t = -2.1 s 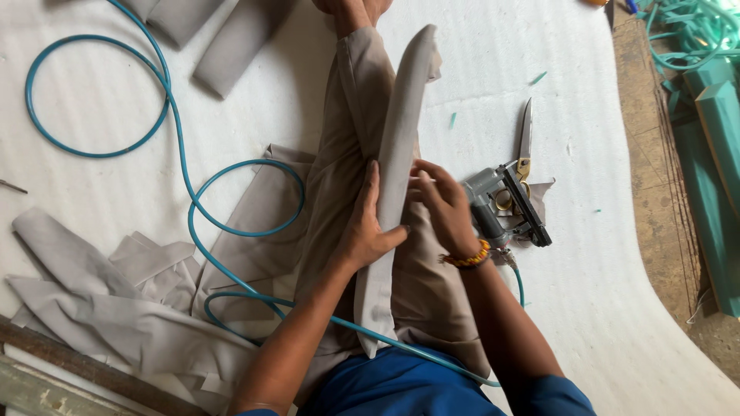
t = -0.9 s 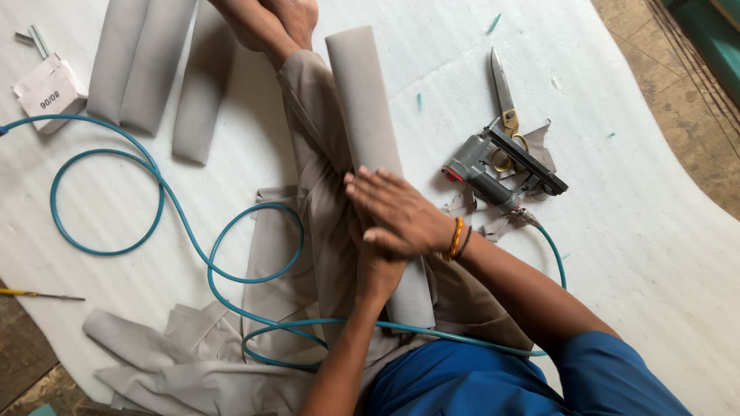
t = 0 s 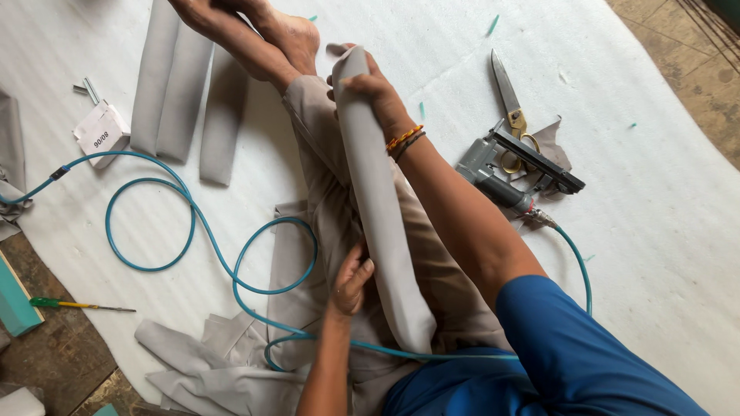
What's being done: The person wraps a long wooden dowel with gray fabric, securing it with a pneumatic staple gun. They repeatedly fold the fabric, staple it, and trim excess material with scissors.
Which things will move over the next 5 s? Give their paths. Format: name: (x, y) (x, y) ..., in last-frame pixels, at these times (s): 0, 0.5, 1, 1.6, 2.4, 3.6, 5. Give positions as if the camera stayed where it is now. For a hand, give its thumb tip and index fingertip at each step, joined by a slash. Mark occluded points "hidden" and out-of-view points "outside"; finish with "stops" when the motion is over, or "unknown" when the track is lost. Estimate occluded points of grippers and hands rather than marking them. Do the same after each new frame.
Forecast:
gray fabric-wrapped wooden slat: (378, 199) (355, 206) (353, 201) (355, 198) (356, 207) (347, 207) (354, 222)
gray and red pneumatic staple gun: (516, 169) (516, 169) (516, 169) (516, 169) (516, 169) (508, 182) (533, 185)
left hand: (370, 262)/(371, 230) (357, 244)/(329, 182) (338, 216)/(326, 178) (382, 225)/(338, 185) (368, 229)/(332, 186) (378, 225)/(350, 191) (379, 229)/(337, 199)
right hand: (345, 88)/(341, 49) (313, 90)/(320, 86) (310, 101)/(313, 101) (314, 98)/(321, 92) (348, 196)/(358, 133) (493, 214)/(507, 199) (523, 206)/(528, 189)

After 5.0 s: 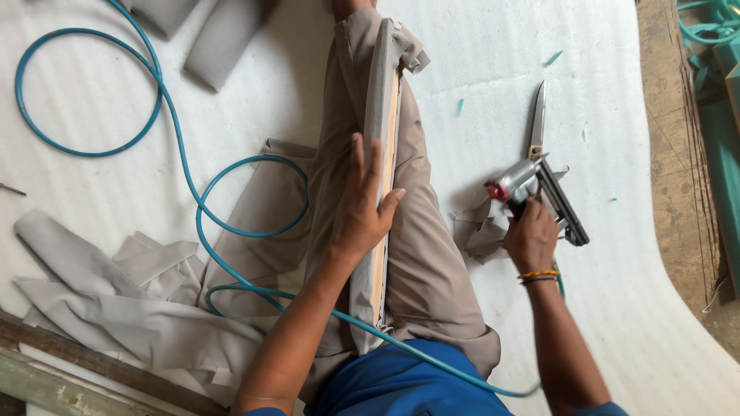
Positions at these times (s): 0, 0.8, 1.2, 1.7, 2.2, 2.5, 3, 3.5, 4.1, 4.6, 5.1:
gray fabric-wrapped wooden slat: (380, 173) (377, 184) (374, 176) (380, 164) (378, 157) (377, 155) (377, 158) (376, 156) (372, 152) (374, 150) (376, 160)
gray and red pneumatic staple gun: (534, 196) (524, 199) (524, 199) (524, 199) (524, 199) (524, 199) (537, 188) (445, 166) (439, 168) (434, 177) (538, 189)
left hand: (402, 191)/(373, 142) (392, 235)/(352, 167) (389, 225)/(347, 157) (389, 218)/(361, 150) (381, 216)/(386, 163) (379, 211)/(380, 163) (379, 207)/(381, 162) (380, 205)/(382, 166) (377, 201)/(375, 159) (383, 196)/(379, 163) (386, 200)/(388, 154)
right hand: (513, 212)/(525, 199) (386, 186)/(385, 184) (391, 182)/(387, 191) (391, 179)/(389, 187) (386, 175)/(382, 182) (448, 168)/(455, 168) (513, 206)/(531, 194) (456, 201)/(458, 186) (448, 198)/(459, 189) (445, 206)/(457, 197) (525, 214)/(540, 191)

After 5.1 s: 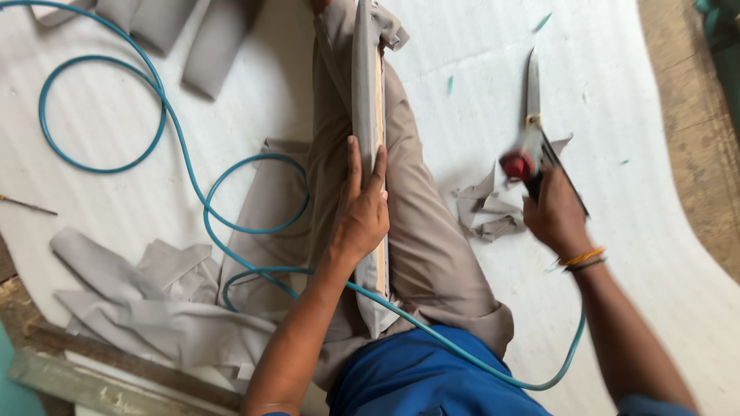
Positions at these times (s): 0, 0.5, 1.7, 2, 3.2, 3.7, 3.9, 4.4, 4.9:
gray fabric-wrapped wooden slat: (370, 153) (377, 146) (376, 113) (375, 111) (376, 121) stops
gray and red pneumatic staple gun: (536, 168) (555, 211) (555, 211) (555, 211) (555, 211) (550, 203) (563, 173) (425, 135) (430, 151)
left hand: (384, 191)/(380, 144) (397, 209)/(360, 153) (392, 188)/(353, 119) (387, 189)/(355, 125) (384, 181)/(374, 122) (381, 181)/(361, 118) stops
right hand: (528, 196)/(540, 171) (485, 212)/(484, 194) (386, 137)/(390, 143) (384, 141)/(388, 149) (481, 153)/(495, 155) (534, 222)/(556, 206) (551, 200)/(567, 174) (449, 165)/(452, 146) (455, 186)/(458, 169)

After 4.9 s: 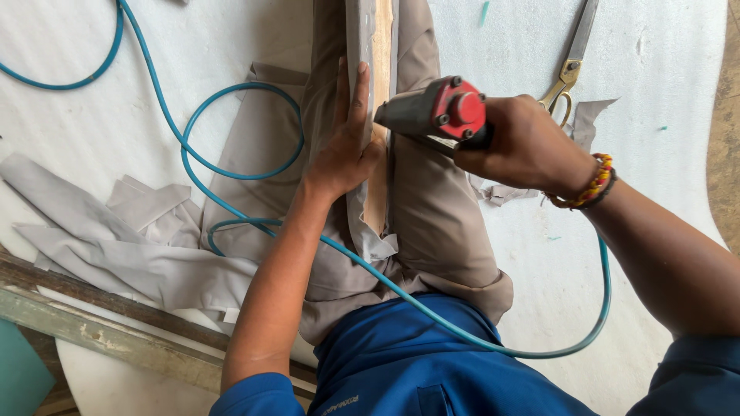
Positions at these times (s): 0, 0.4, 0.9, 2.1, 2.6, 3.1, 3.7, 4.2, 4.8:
gray fabric-wrapped wooden slat: (373, 75) (370, 74) (378, 107) (387, 100) (388, 92) (394, 90) (416, 89) (376, 66) (330, 98)
gray and red pneumatic staple gun: (437, 116) (546, 104) (537, 185) (559, 174) stops
left hand: (374, 143)/(359, 66) (378, 147)/(349, 71) (412, 220)/(353, 147) (404, 229)/(369, 161) (397, 228)/(365, 155) (409, 229)/(385, 158) (380, 214)/(372, 135) (333, 165)/(359, 122) (304, 176)/(354, 146)
right hand: (461, 158)/(467, 137) (541, 151)/(567, 110) (514, 206)/(526, 193) (379, 168)/(362, 139) outside outside outside outside (283, 23)/outside

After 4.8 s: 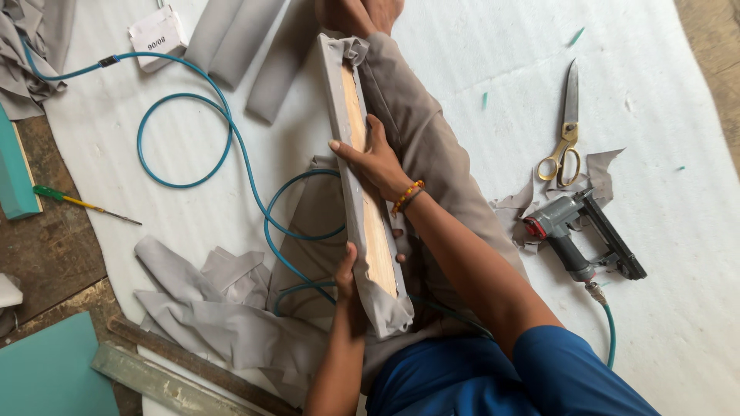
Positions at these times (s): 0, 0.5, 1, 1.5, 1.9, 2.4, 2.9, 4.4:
gray fabric-wrapped wooden slat: (364, 191) (366, 214) (359, 219) (367, 218) (363, 212) (367, 211) (362, 211) (371, 207)
gray and red pneumatic staple gun: (578, 233) (578, 233) (578, 233) (578, 233) (578, 233) (578, 233) (578, 233) (566, 246)
left hand: (344, 244)/(382, 225) (341, 255)/(379, 240) (335, 240)/(374, 232) (336, 245)/(376, 234) (332, 250)/(356, 225) (349, 258)/(355, 227) (348, 256)/(351, 223) (380, 254)/(364, 209)
right hand: (335, 147)/(369, 118) (337, 160)/(370, 127) (353, 171)/(378, 146) (379, 232)/(374, 208) (380, 252)/(373, 223) (385, 256)/(374, 225) (371, 254)/(374, 244) (561, 294)/(589, 264)

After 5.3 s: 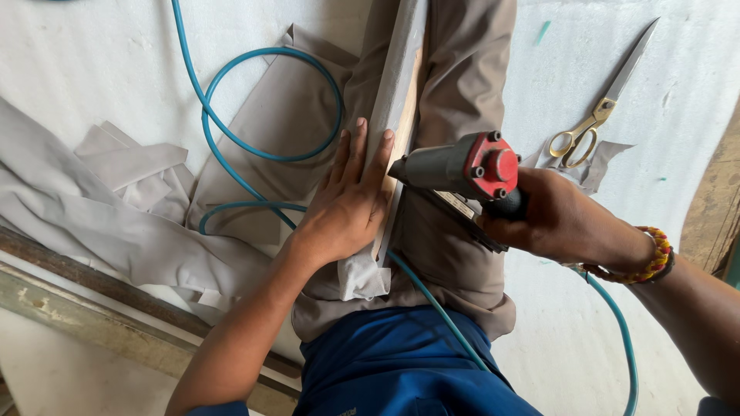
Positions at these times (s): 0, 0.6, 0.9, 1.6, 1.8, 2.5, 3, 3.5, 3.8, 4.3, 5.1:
gray fabric-wrapped wooden slat: (393, 121) (394, 120) (396, 119) (409, 138) (393, 140) (413, 125) (417, 124) (406, 129) (406, 133) (402, 129) (395, 132)
gray and red pneumatic staple gun: (462, 173) (454, 191) (441, 194) (560, 217) (508, 245) (508, 245) (508, 245) (508, 245) (508, 245) (508, 245) (563, 200)
left hand: (388, 193)/(383, 133) (389, 190)/(382, 130) (387, 195)/(384, 130) (341, 215)/(375, 173) (378, 313)/(351, 204) (412, 293)/(369, 180) (408, 296)/(382, 185) (375, 335)/(354, 195) (364, 234)/(378, 144) (389, 252)/(387, 188) (382, 251)/(388, 200)
right hand: (484, 227)/(487, 217) (477, 241)/(478, 228) (467, 242)/(476, 224) (547, 230)/(571, 218) (566, 211)/(569, 206) (422, 232)/(407, 241) (426, 238)/(413, 255) (425, 241)/(408, 253) (427, 244)/(409, 257) (422, 246)/(399, 249) (530, 211)/(562, 208)

